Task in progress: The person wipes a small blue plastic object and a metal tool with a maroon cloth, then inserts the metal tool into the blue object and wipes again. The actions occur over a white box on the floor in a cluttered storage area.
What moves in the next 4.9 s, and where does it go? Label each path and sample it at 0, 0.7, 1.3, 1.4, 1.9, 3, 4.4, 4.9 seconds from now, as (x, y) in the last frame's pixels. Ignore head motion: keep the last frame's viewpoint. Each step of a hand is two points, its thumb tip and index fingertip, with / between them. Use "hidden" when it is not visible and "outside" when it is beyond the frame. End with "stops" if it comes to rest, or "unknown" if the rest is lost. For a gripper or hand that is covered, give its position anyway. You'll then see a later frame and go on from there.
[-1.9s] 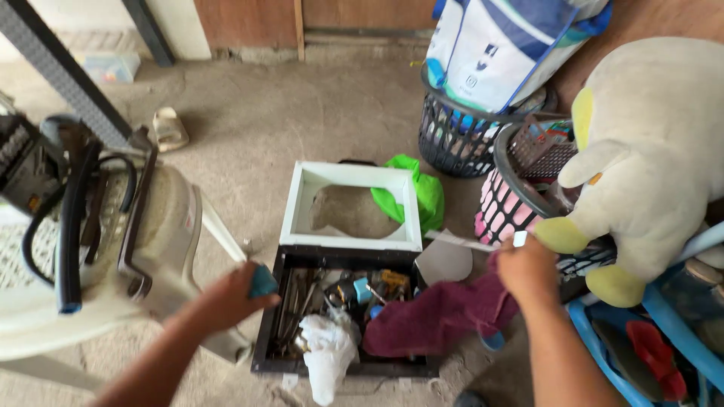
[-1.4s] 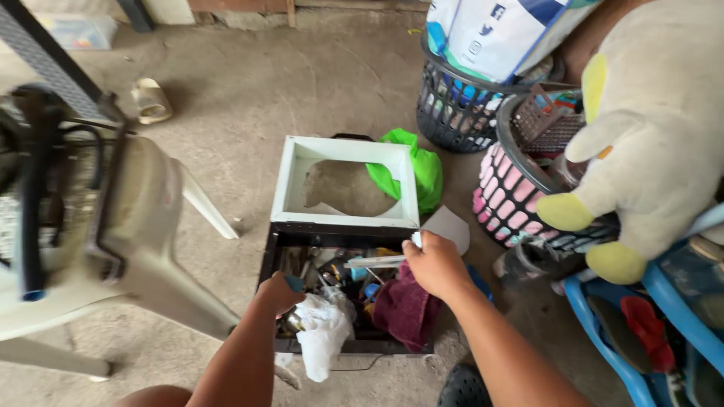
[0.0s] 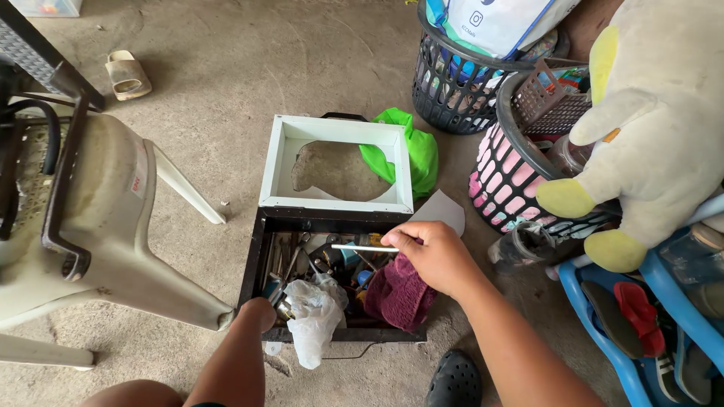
maroon cloth: (398, 294) (389, 298) (372, 291) (367, 284) (342, 266) (354, 268) stops
silver metal hex key: (364, 248) (341, 240) (315, 263) (324, 266) (339, 247) (348, 248) (344, 240) (351, 239)
left hand: (270, 311)/(269, 313) (312, 272)/(323, 266) (314, 267)/(321, 274) (323, 274)/(331, 280) (332, 264)/(340, 271) (336, 262)/(333, 262) (330, 255)/(336, 276) (333, 255)/(335, 271)
right hand: (390, 237)/(385, 239) (375, 250)/(367, 252) (405, 237)/(395, 238) (404, 241)/(394, 236) (375, 239)/(361, 227) (380, 229)/(371, 228) (381, 231)/(368, 232) (370, 229)/(362, 231)

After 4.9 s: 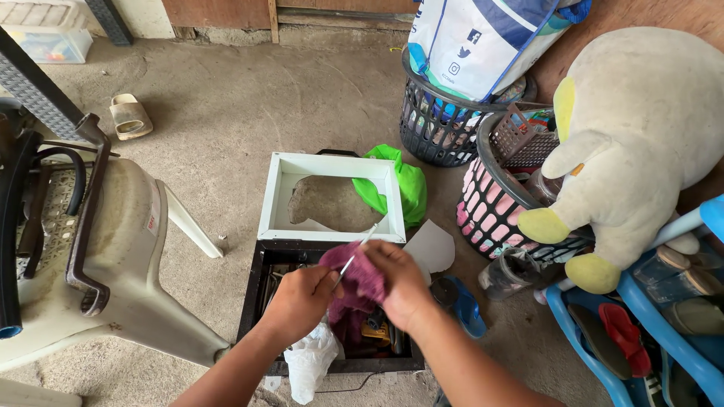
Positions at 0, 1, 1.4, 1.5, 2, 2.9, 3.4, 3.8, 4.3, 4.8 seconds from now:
maroon cloth: (355, 288) (336, 318) (335, 296) (344, 288) (347, 287) (363, 292) (358, 274) (359, 278) (340, 319) (348, 311)
silver metal hex key: (351, 260) (326, 278) (327, 254) (333, 250) (330, 250) (341, 258) (338, 258) (351, 271) (332, 270) (284, 245)
left hand: (335, 274)/(336, 290) (320, 250)/(319, 255) (296, 239)/(302, 248) (304, 247)/(305, 254) (302, 250)/(297, 259) (317, 271)/(307, 276) (329, 275)/(325, 290) (344, 284)/(339, 297) (328, 258)/(317, 263) (255, 232)/(262, 241)
right hand: (367, 250)/(360, 252) (332, 297)/(337, 287) (364, 263)/(355, 268) (375, 253)/(365, 259) (377, 247)/(369, 257) (374, 248)/(369, 256) (393, 243)/(376, 237) (375, 249)/(361, 250) (337, 292)/(342, 284) (352, 275)/(356, 273)

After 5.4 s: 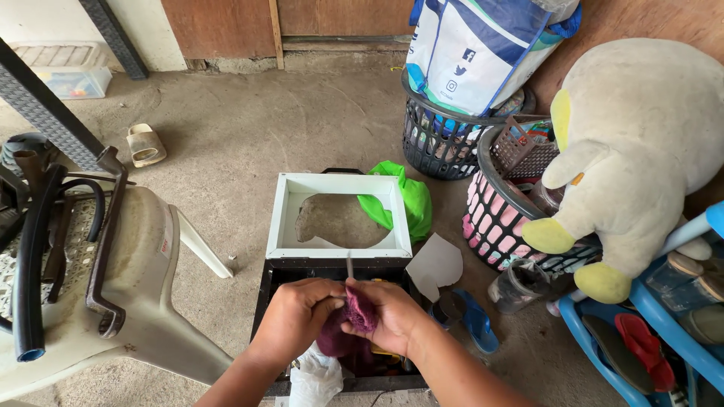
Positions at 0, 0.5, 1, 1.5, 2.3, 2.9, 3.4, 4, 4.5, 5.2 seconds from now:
maroon cloth: (342, 328) (366, 297) (362, 294) (370, 288) (323, 336) (343, 320) (352, 306) (345, 301) (345, 308) (348, 309)
silver metal hex key: (350, 274) (358, 279) (369, 299) (373, 300) (316, 281) (322, 266) (337, 269) (335, 275) (337, 284) (286, 256)
left hand: (340, 302)/(344, 292) (339, 311)/(345, 301) (349, 318)/(355, 310) (350, 320)/(356, 311) (322, 272)/(318, 285) (302, 271)/(296, 267) (322, 293)/(315, 291) (330, 303)/(324, 307) (327, 307)/(325, 319) (269, 273)/(270, 276)
right hand: (357, 279)/(348, 288) (388, 254)/(378, 259) (385, 254)/(373, 260) (397, 247)/(392, 248) (324, 315)/(333, 306) (349, 275)/(347, 282) (369, 254)/(363, 263) (364, 251)/(358, 253) (354, 261)/(358, 258) (358, 269)/(359, 262)

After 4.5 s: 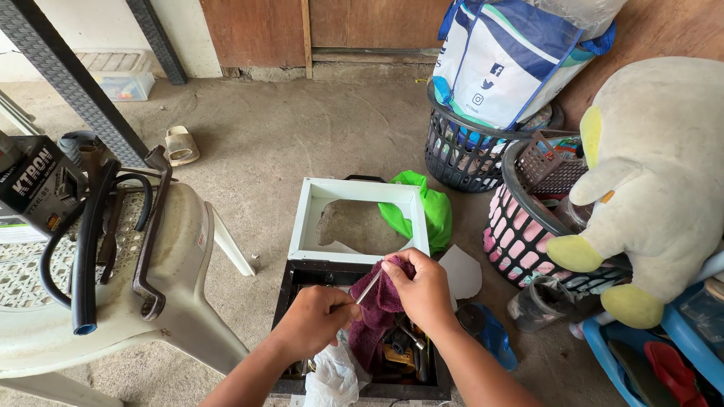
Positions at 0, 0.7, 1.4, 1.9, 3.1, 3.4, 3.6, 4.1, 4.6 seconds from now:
maroon cloth: (373, 310) (376, 311) (336, 309) (331, 306) (380, 307) (388, 303) (392, 301) (392, 319) (389, 281)
silver metal hex key: (370, 284) (323, 255) (127, 254) outside hidden hidden hidden hidden (1, 277)
blue plastic hex key holder: hidden hidden hidden hidden hidden hidden hidden (333, 264) (357, 265)
left hand: (357, 307)/(354, 318) (302, 271)/(301, 274) (155, 253)/(151, 265) outside (304, 329)/(303, 331) (309, 340)/(307, 328) (309, 332)/(310, 328) (328, 285)/(325, 247) (336, 259)/(356, 244)
right hand: (384, 264)/(387, 261) (387, 272)/(388, 266) (338, 263)/(337, 259) (334, 264)/(334, 261) (388, 290)/(386, 275) (400, 293)/(397, 275) (406, 285)/(404, 275) (420, 262)/(408, 273) (403, 262)/(399, 248)

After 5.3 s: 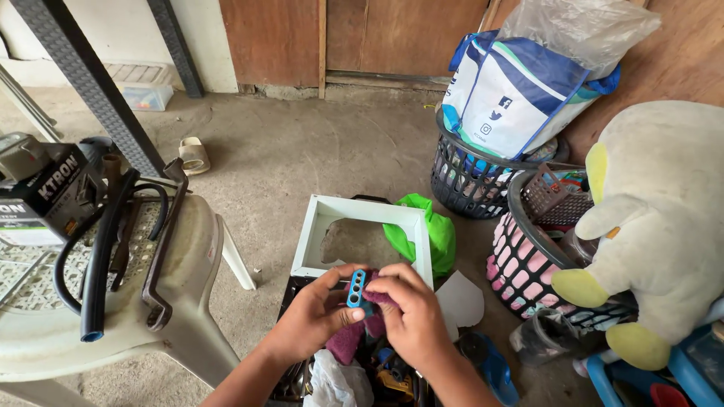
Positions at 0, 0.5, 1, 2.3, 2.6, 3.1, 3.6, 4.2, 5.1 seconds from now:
maroon cloth: (353, 331) (381, 320) (365, 342) (374, 351) (368, 351) (373, 353) (370, 343) (367, 331) (379, 335)
blue plastic hex key holder: (356, 288) (347, 278) (353, 278) (377, 295) (378, 294) (378, 301) (355, 299) (362, 284) (365, 298)
left hand: (364, 317)/(366, 275) (322, 267)/(350, 260) (329, 267)/(364, 264) (380, 309)/(368, 295) (390, 322)/(369, 296) (394, 335)/(377, 281) (353, 283)/(356, 287) (354, 283)/(357, 296) (352, 287)/(365, 281)
right hand: (383, 293)/(379, 285) (404, 279)/(400, 275) (391, 287)/(386, 275) (400, 280)/(395, 280) (399, 284)/(393, 280) (397, 285)/(393, 284) (395, 284)/(390, 283) (365, 300)/(372, 293) (391, 285)/(387, 280)

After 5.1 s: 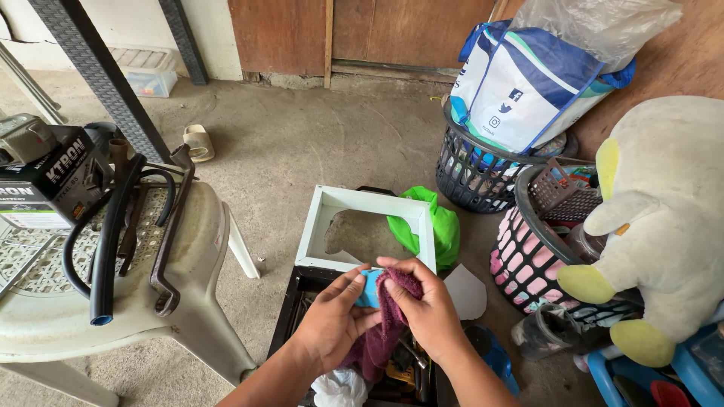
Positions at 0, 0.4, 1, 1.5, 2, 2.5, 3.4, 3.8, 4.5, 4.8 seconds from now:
maroon cloth: (385, 326) (392, 313) (383, 325) (373, 340) (378, 325) (370, 331) (370, 332) (377, 339) (375, 338) (389, 340)
blue plastic hex key holder: (370, 288) (364, 274) (365, 276) (365, 278) (360, 274) (355, 288) (358, 285) (370, 287) (366, 287) (384, 298)
left hand: (358, 277)/(370, 272) (351, 266)/(360, 271) (346, 265)/(367, 250) (351, 269)/(363, 249) (347, 268)/(342, 276) (350, 276)/(351, 275) (349, 277)/(347, 275) (361, 284)/(359, 276) (378, 306)/(370, 269) (387, 315)/(381, 278)
right hand: (397, 276)/(393, 271) (416, 264)/(409, 264) (403, 281)/(404, 283) (382, 298)/(384, 291) (411, 268)/(410, 266) (371, 301)/(368, 286) (375, 293)/(375, 283) (388, 285)/(385, 280) (377, 290)/(376, 282) (389, 275)/(388, 268)

